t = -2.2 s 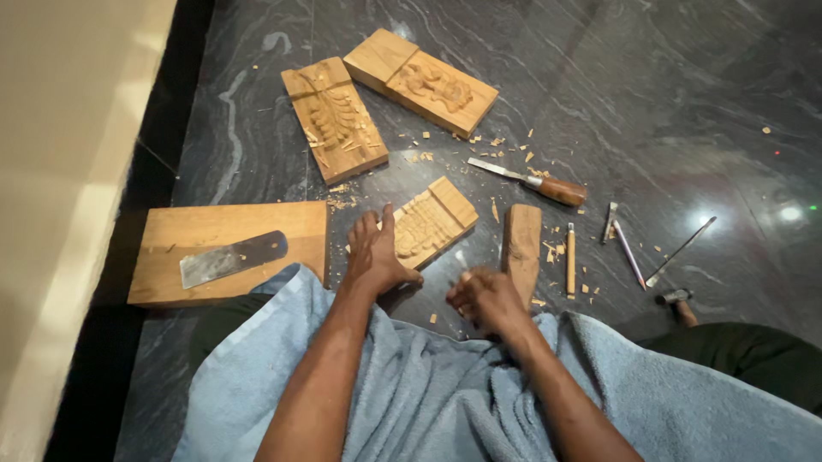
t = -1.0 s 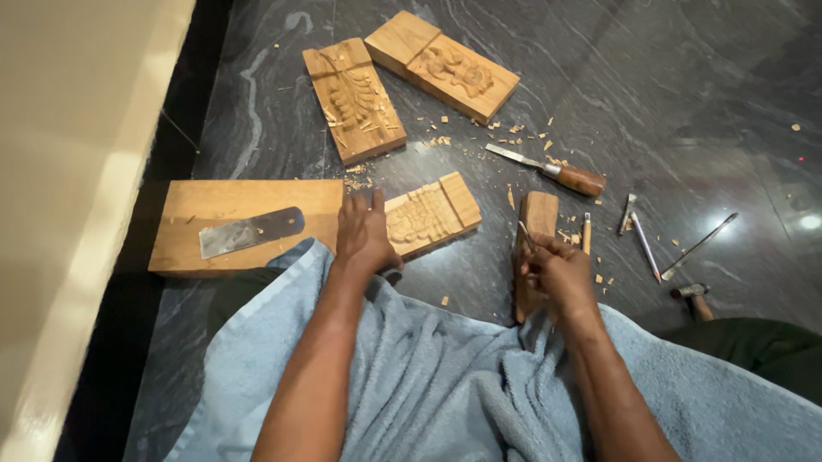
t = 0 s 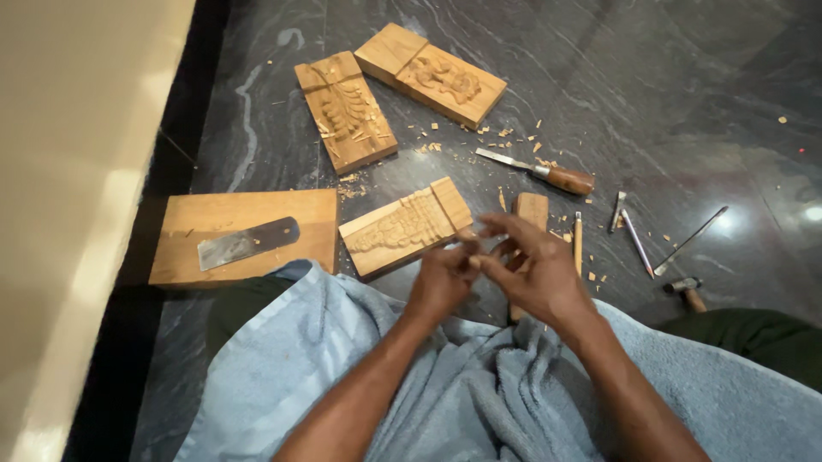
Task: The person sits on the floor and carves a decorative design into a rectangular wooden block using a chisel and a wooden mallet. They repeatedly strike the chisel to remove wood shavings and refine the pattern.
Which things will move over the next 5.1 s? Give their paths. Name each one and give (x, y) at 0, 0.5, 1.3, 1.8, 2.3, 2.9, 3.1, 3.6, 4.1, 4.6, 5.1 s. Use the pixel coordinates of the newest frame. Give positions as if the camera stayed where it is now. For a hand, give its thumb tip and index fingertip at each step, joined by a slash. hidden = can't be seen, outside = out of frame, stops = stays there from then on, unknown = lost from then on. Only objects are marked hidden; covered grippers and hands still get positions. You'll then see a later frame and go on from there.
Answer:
small narrow carving chisel: (469, 241) (385, 218) (374, 217) (393, 219) (403, 218) (402, 216) (402, 215) (413, 220) (396, 219) (403, 219) (416, 234)
wooden club mallet: (529, 237) (522, 251) (514, 253) (540, 220) (564, 178) (561, 174) (554, 177) (436, 184) (538, 172) (524, 171) (438, 207)
left hand: (479, 258)/(480, 253) (412, 222)/(416, 225) (400, 221)/(406, 222) (412, 225)/(408, 235) (419, 224)/(415, 233) (419, 223)/(415, 228) (418, 224)/(415, 228) (423, 226)/(420, 231) (411, 224)/(408, 233) (418, 226)/(416, 227) (423, 228)/(420, 229)
right hand: (483, 263)/(485, 221) (513, 268)/(540, 249) (499, 272)/(523, 262) (521, 246)/(537, 222) (535, 233)/(570, 187) (530, 233)/(563, 191) (527, 233)/(561, 188) (483, 224)/(472, 180) (523, 223)/(569, 174) (508, 223)/(551, 168) (487, 238)/(474, 190)

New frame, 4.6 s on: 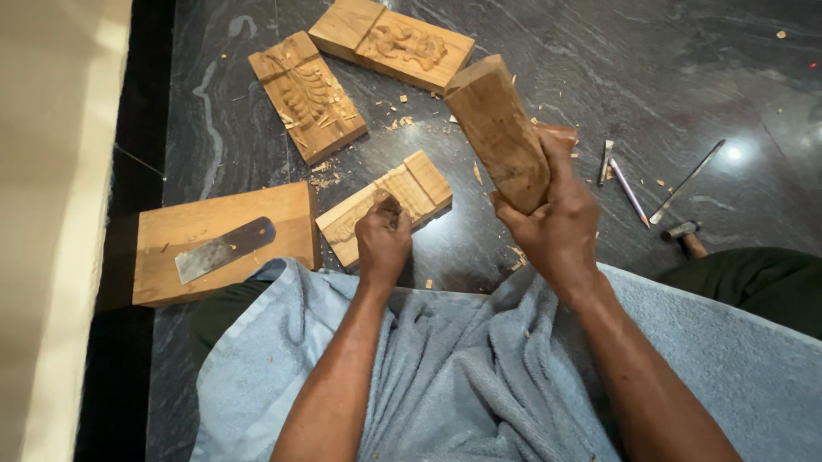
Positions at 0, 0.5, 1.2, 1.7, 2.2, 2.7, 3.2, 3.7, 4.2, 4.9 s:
small narrow carving chisel: (388, 205) (403, 219) (402, 187) (418, 181) (431, 188) (439, 187) (394, 176) (411, 188) (417, 190) (451, 214)
wooden club mallet: (502, 139) (417, 190) (550, 122) (530, 135) (524, 136) (478, 148) (532, 139) (517, 142) (463, 164) (468, 163)
left hand: (404, 211)/(402, 212) (410, 212)/(407, 213) (416, 211)/(417, 205) (423, 207)/(426, 205) (425, 207)/(429, 206) (437, 201)/(431, 208) (417, 194)/(415, 195) (418, 208)/(422, 204) (420, 211)/(423, 204) (442, 219)/(447, 214)
right hand: (493, 198)/(531, 131) (475, 216)/(453, 166) (521, 182)/(573, 117) (514, 195)/(559, 125) (504, 199)/(554, 123) (498, 201)/(522, 127) (513, 197)/(566, 122) (502, 201)/(553, 122) (479, 209)/(496, 133) (489, 215)/(499, 136)

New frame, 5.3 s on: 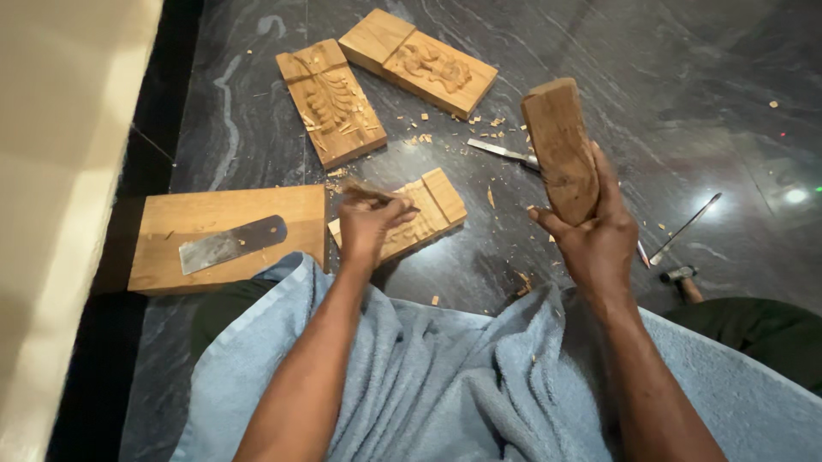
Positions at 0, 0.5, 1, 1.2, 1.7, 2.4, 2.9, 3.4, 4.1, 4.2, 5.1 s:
small narrow carving chisel: (375, 195) (393, 201) (380, 185) (420, 182) (464, 243) (458, 237) stops
wooden club mallet: (561, 154) (544, 154) (528, 189) (520, 221) (606, 257) (589, 254) (590, 255) (593, 254) (569, 247) (540, 256) (547, 268)
left hand: (401, 197)/(403, 195) (414, 211)/(416, 214) (399, 189)/(397, 160) (439, 184)/(438, 175) (514, 258)/(517, 255) (505, 246)/(507, 236) (498, 246)/(506, 239) (499, 245)/(506, 236) (496, 243)/(505, 236) (497, 244)/(506, 234) (500, 245)/(506, 241)
right hand: (531, 212)/(596, 145) (523, 215)/(581, 145) (502, 237)/(542, 184) (496, 249)/(511, 231) (580, 269)/(585, 264) (566, 263)/(571, 258) (564, 268)/(571, 261) (562, 271)/(574, 261) (529, 295)/(571, 255) (526, 296)/(551, 256) (521, 298)/(535, 267)

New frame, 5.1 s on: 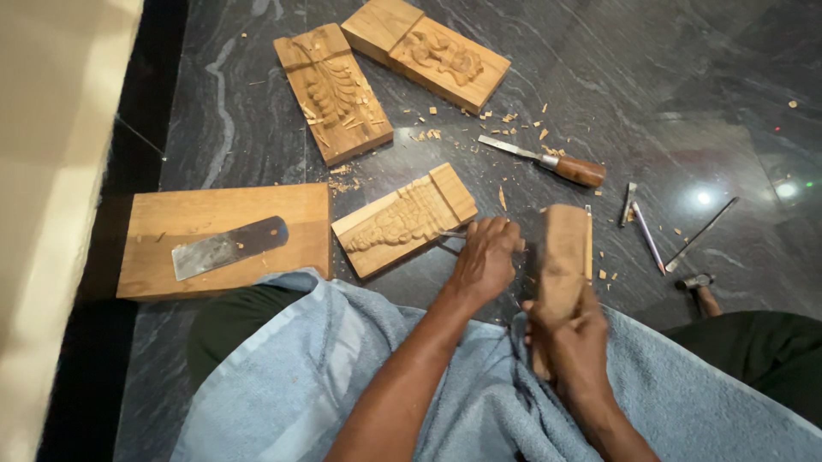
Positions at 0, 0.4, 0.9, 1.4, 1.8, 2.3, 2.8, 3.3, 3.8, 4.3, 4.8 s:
small narrow carving chisel: (462, 236) (480, 230) (468, 235) (464, 231) stops
wooden club mallet: (560, 277) (575, 278) (577, 276) (576, 270) (577, 248) (575, 261) (548, 268) (571, 270) (573, 263) (555, 259) (558, 265)
left hand: (508, 250)/(515, 245) (535, 252)/(539, 238) (508, 242)/(518, 237) (504, 236)/(515, 231) (504, 237)/(513, 229) (507, 238)/(515, 230) (503, 238)/(512, 229) (509, 240)/(518, 233) (508, 236)/(515, 227) (508, 236)/(513, 226) (503, 243)/(512, 234)
right hand: (532, 308)/(546, 275) (546, 298)/(557, 279) (548, 297)/(561, 277) (545, 299)/(566, 267) (538, 294)/(593, 248) (541, 296)/(562, 261) (528, 298)/(545, 256) (546, 291)/(557, 269) (544, 291)/(561, 260) (527, 292)/(569, 246) (525, 300)/(549, 265)

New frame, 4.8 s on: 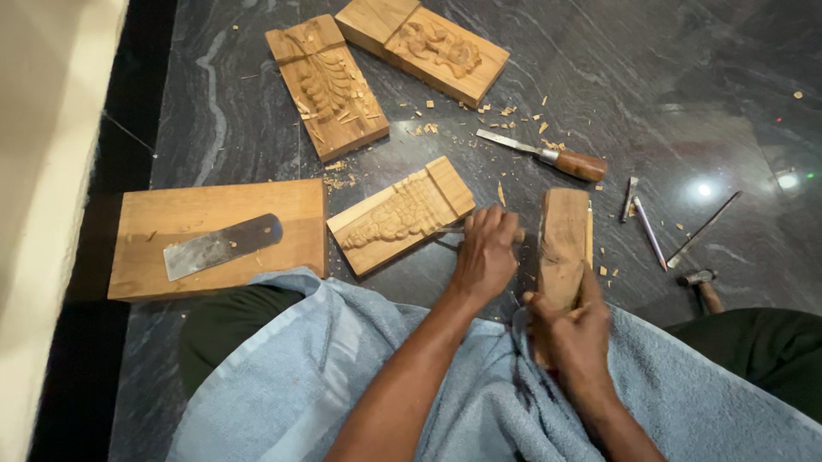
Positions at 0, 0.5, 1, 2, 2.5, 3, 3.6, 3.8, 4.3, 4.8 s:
pale partly carved wooden block: (401, 217) (401, 217) (401, 217) (401, 217) (401, 217) (415, 221) (389, 232) stops
small narrow carving chisel: (460, 231) (476, 223) (384, 168) (371, 183) (377, 176) (381, 208) (358, 173) (404, 164) (465, 220) (449, 222)
wooden club mallet: (560, 263) (561, 271) (532, 286) (528, 288) (527, 289) (487, 235) (508, 205) (556, 210) (573, 240) (567, 238)
left hand: (504, 241)/(512, 232) (527, 252)/(533, 241) (391, 163)/(391, 151) (394, 193)/(394, 191) (403, 179)/(406, 175) (380, 227)/(382, 205) (365, 196)/(372, 185) (411, 186)/(418, 168) (508, 222)/(521, 202) (503, 223)/(506, 207)
right hand: (526, 299)/(550, 263) (533, 295)/(543, 270) (515, 306)/(518, 286) (512, 308)/(516, 285) (512, 308)/(516, 286) (471, 257)/(487, 233) (491, 234)/(501, 201) (551, 246)/(555, 207) (559, 265)/(560, 238) (555, 265)/(556, 236)

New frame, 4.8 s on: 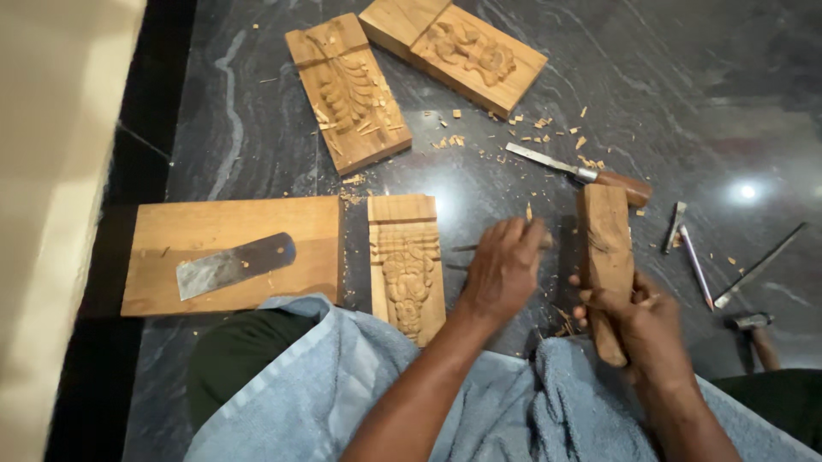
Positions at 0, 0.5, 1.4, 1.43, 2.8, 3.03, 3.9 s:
left hand: (536, 250)/(540, 233) (517, 243)/(521, 236) (512, 246)/(518, 243) (512, 246)/(517, 244) (497, 245)/(502, 243) (491, 236)/(494, 233) (492, 234)/(498, 232)

